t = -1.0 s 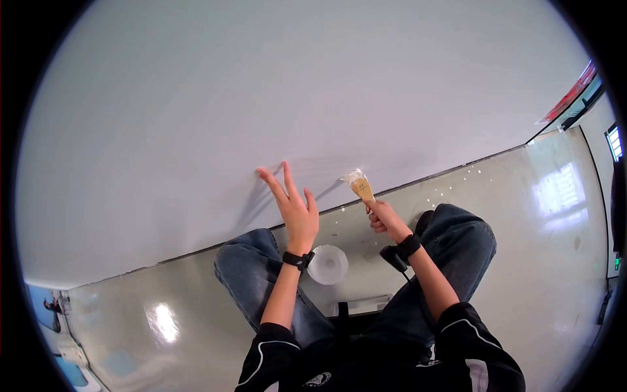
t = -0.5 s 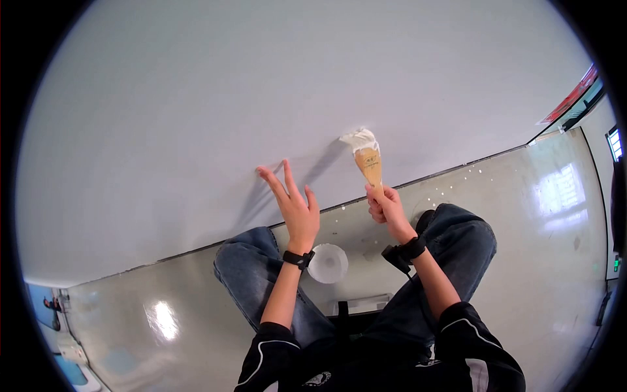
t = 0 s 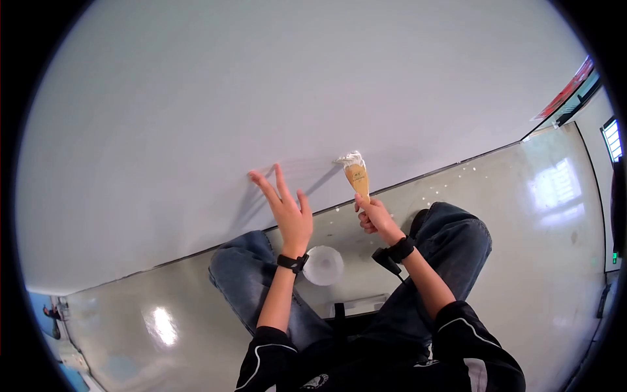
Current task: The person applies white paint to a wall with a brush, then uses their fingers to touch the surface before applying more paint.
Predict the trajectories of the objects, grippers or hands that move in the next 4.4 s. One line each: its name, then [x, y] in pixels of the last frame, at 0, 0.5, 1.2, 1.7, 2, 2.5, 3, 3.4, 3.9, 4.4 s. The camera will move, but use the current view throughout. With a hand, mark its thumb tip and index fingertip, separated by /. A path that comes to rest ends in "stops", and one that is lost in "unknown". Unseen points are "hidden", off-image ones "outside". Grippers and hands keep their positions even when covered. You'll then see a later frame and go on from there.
wooden-handled paintbrush: [358, 178] [359, 185] [358, 175] [358, 192] [362, 164] [372, 164] [360, 181] [387, 154] [365, 168] [356, 180]
right hand: [357, 192]/[361, 208] [365, 192]/[363, 210] [365, 188]/[359, 204] [359, 200]/[359, 207] [368, 183]/[367, 192] [371, 179]/[367, 190] [370, 188]/[369, 201] [403, 164]/[383, 174] [369, 178]/[366, 193] [359, 190]/[361, 198]

